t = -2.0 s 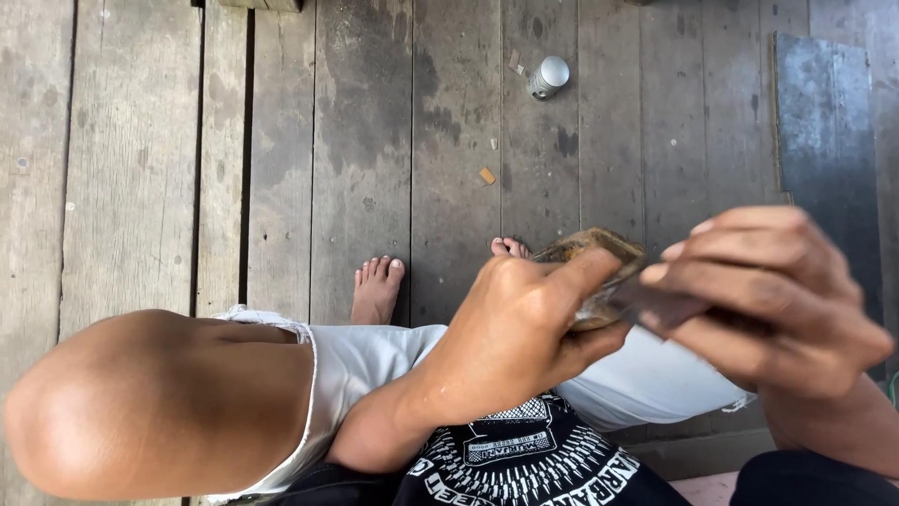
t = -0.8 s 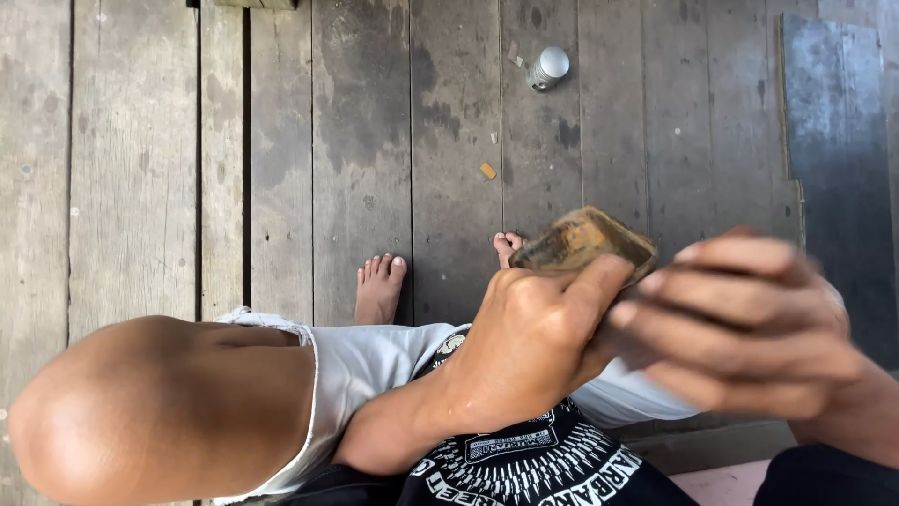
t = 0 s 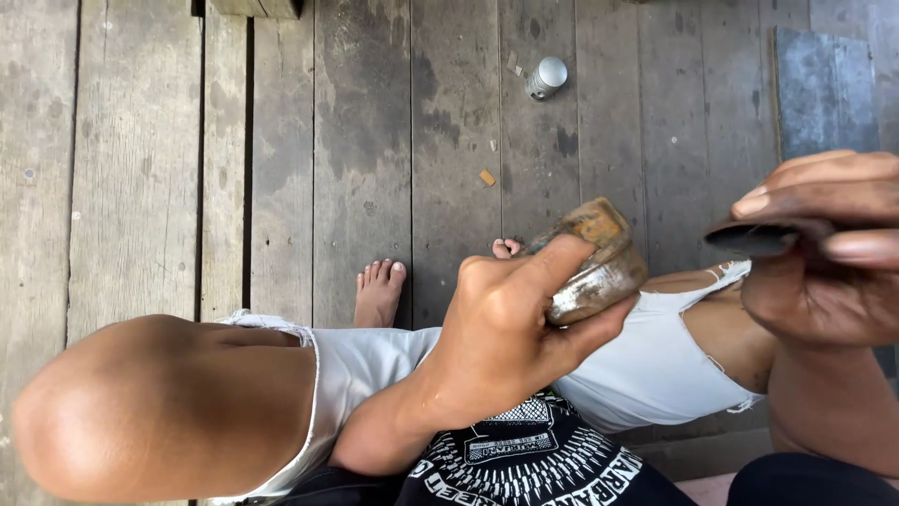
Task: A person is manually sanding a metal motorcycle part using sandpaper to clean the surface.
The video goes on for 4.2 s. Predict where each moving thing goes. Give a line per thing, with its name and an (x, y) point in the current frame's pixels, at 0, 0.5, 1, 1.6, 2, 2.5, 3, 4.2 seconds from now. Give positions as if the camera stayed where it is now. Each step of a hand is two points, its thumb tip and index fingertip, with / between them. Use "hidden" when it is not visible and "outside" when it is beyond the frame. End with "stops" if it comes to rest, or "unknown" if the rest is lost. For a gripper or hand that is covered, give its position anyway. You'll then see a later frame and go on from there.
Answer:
rusty metal motorcycle cover: (593, 261) (600, 279) (598, 251) (615, 241) (612, 237) (611, 230) (603, 230) (577, 227)
rolled reddish-brown sandpaper: (766, 235) (701, 300) (702, 273) (691, 299) (705, 280) (681, 299) (732, 258) (691, 273)
left hand: (618, 307)/(597, 255) (628, 328)/(603, 275) (622, 326)/(606, 274) (637, 335)/(617, 286) (634, 326)/(610, 274) (631, 314)/(616, 269) (642, 317)/(628, 278) (623, 311)/(617, 262)
right hand: (760, 251)/(789, 233) (707, 305)/(720, 284) (666, 333)/(653, 331) (657, 369)/(631, 376) (706, 313)/(680, 311) (672, 365)/(639, 358) (675, 334)/(652, 326) (638, 329)/(616, 327)

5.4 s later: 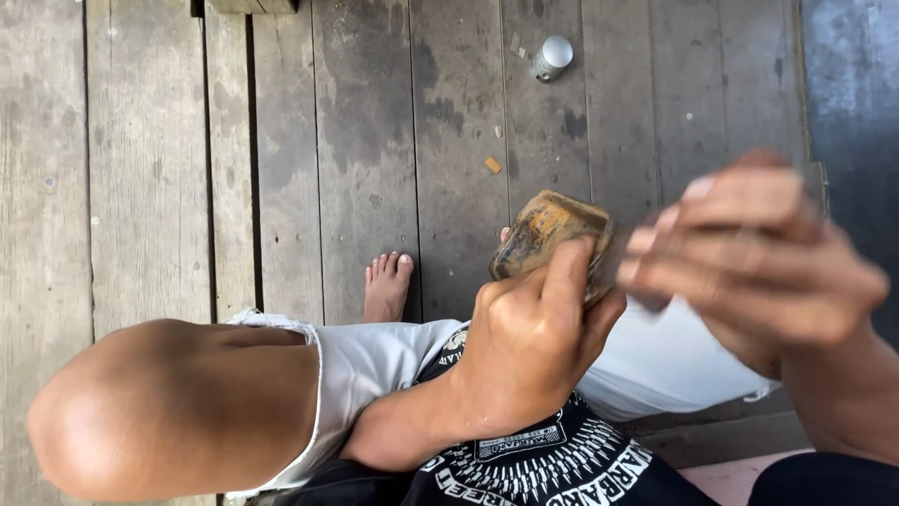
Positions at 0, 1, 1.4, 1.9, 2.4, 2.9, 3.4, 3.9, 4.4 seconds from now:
rusty metal motorcycle cover: (555, 242) (617, 246) (599, 243) (591, 241) stops
rolled reddish-brown sandpaper: (674, 246) (797, 210) (710, 218) (678, 235) (680, 270) (691, 295) (680, 289) (670, 276) (688, 229)
left hand: (602, 299)/(586, 237) (652, 308)/(601, 276) (640, 310)/(596, 271) (640, 297)/(597, 259) (633, 296)/(604, 248) (632, 319)/(605, 265) (634, 320)/(604, 275) (621, 313)/(608, 280) (636, 314)/(606, 272)
right hand: (622, 298)/(615, 284) (862, 162)/(855, 131) (733, 257)/(755, 156) (699, 270)/(694, 200) (692, 294)/(694, 235) (686, 317)/(706, 322) (668, 367)/(639, 358) (647, 345)/(622, 347) (659, 342)/(645, 316)

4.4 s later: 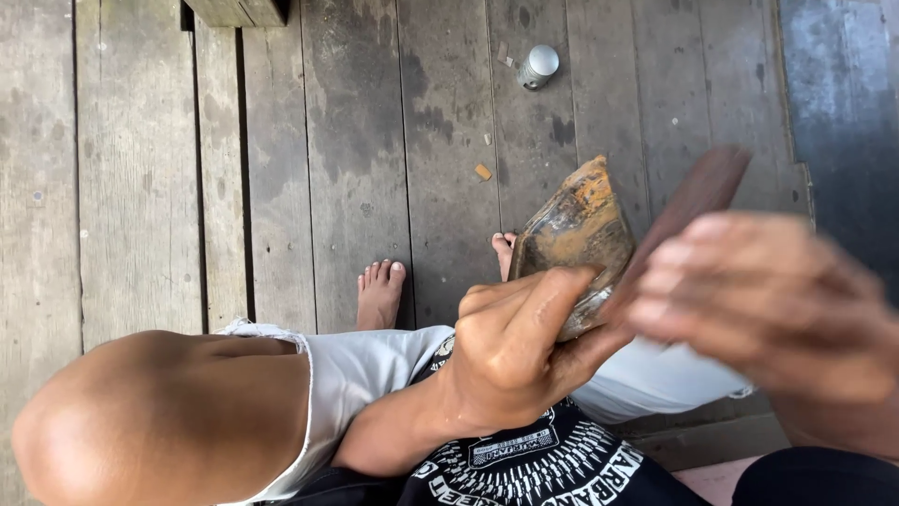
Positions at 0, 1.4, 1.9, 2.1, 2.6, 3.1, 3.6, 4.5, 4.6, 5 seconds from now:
rolled reddish-brown sandpaper: (674, 232) (678, 232) (671, 248) (667, 241) (655, 266) (656, 278) (656, 241) (648, 258) (658, 245) (666, 234)
left hand: (624, 317)/(594, 276) (615, 313)/(585, 273) (623, 315)/(586, 277) (623, 316)/(586, 279) (612, 320)/(583, 277) (604, 313)/(587, 284) (613, 312)/(581, 275) (606, 310)/(577, 270) (597, 315)/(579, 273) (609, 311)/(582, 276)
right hand: (649, 345)/(634, 319) (628, 326)/(630, 326) (651, 317)/(656, 311) (647, 313)/(654, 311) (621, 354)/(600, 350) (623, 363)/(616, 354) (628, 343)/(617, 325) (616, 339)/(608, 333) (609, 340)/(603, 337) (622, 325)/(620, 331)

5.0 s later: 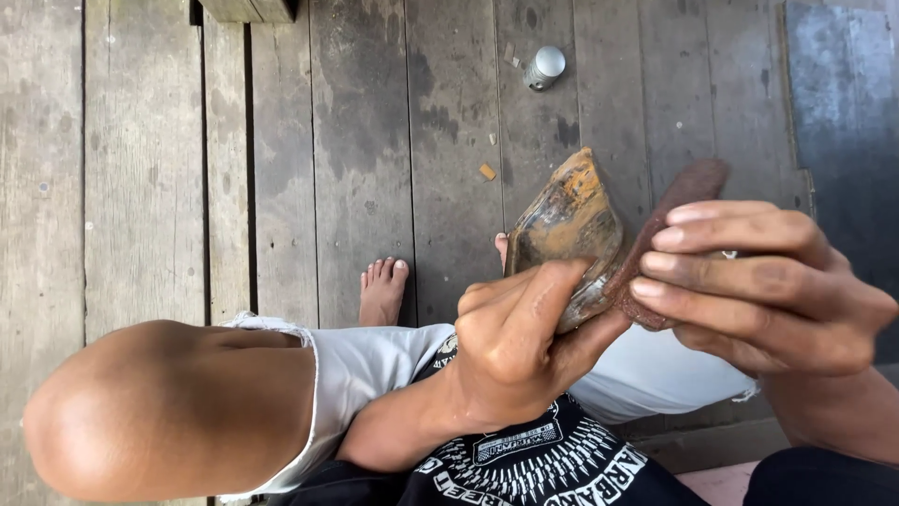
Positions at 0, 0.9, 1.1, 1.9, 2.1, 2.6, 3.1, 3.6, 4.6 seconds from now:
rusty metal motorcycle cover: (567, 236) (555, 232) (550, 236) (509, 235) (497, 235) (527, 257) (537, 233) (562, 214) (582, 244)
rolled reddish-brown sandpaper: (667, 232) (652, 233) (646, 233) (753, 164) (721, 185) (674, 183) (667, 189) (648, 223) (635, 242)
left hand: (610, 307)/(584, 271) (608, 306)/(586, 262) (610, 293)/(585, 265) (562, 262)/(515, 240) (553, 263)/(501, 244) (582, 306)/(533, 289) (585, 291)/(530, 263) (609, 280)/(586, 242) (604, 288)/(589, 244)
right hand: (623, 322)/(620, 327) (614, 311)/(601, 307) (624, 305)/(618, 287) (773, 174)/(758, 158) (730, 191)/(728, 179) (675, 195)/(686, 176) (665, 213)/(680, 189) (614, 282)/(628, 276) (629, 276)/(609, 268)

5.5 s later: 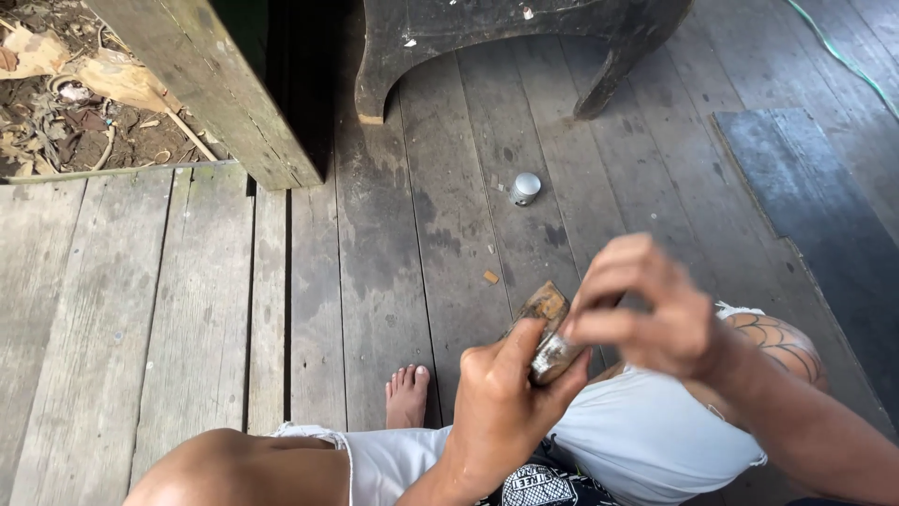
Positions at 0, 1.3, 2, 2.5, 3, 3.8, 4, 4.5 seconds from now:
rusty metal motorcycle cover: (548, 330) (537, 310) (537, 312) (526, 322) (524, 317) (542, 325) (541, 324) (542, 338)
rolled reddish-brown sandpaper: (597, 316) (569, 358) (598, 309) (577, 325) (560, 342) (585, 362) (569, 360) (591, 336)
left hand: (575, 359)/(548, 329) (579, 367)/(549, 326) (578, 363)/(547, 327) (568, 351)/(534, 306) (552, 367)/(535, 309) (568, 365)/(536, 322) (577, 362)/(533, 323) (579, 368)/(541, 343)
right hand: (579, 327)/(571, 330) (580, 351)/(565, 351) (578, 336)/(574, 339) (568, 346)/(557, 336) (563, 350)/(550, 349) (593, 358)/(584, 354) (583, 360)/(570, 354) (608, 350)/(597, 343)

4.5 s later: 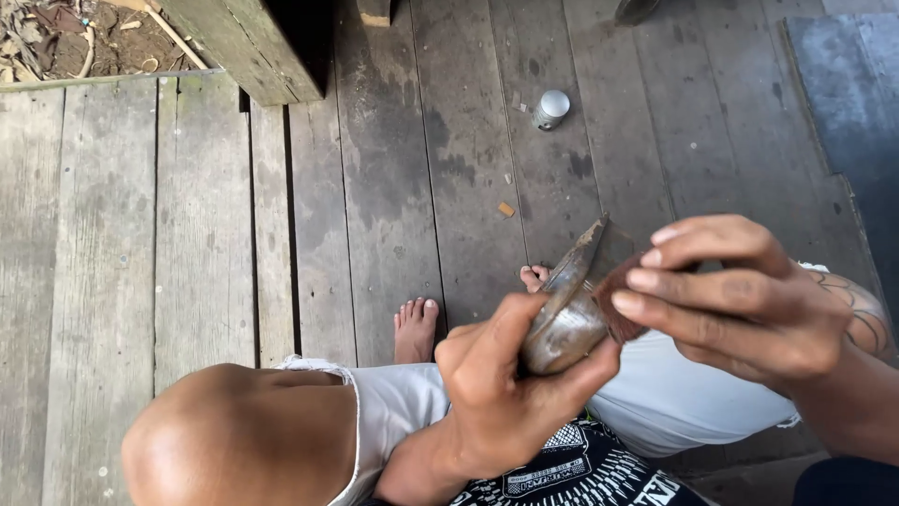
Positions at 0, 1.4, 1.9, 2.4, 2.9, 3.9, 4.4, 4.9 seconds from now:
rusty metal motorcycle cover: (570, 302) (535, 279) (548, 280) (563, 292) (562, 270) (565, 271) (568, 262) (569, 258)
rolled reddish-brown sandpaper: (625, 298) (571, 315) (570, 308) (597, 295) (609, 299) (604, 226) (619, 255) (611, 273)
left hand: (611, 336)/(569, 308) (568, 320)/(522, 288) (575, 323)/(540, 285) (588, 321)/(541, 310) (593, 324)/(553, 303) (586, 307)/(540, 292) (598, 316)/(550, 307) (612, 350)/(567, 346)
right hand: (643, 314)/(632, 307) (602, 305)/(575, 295) (598, 321)/(577, 308) (608, 290)/(595, 281) (613, 291)/(606, 292) (619, 252)/(594, 244) (617, 262)/(609, 263) (633, 274)/(619, 281)

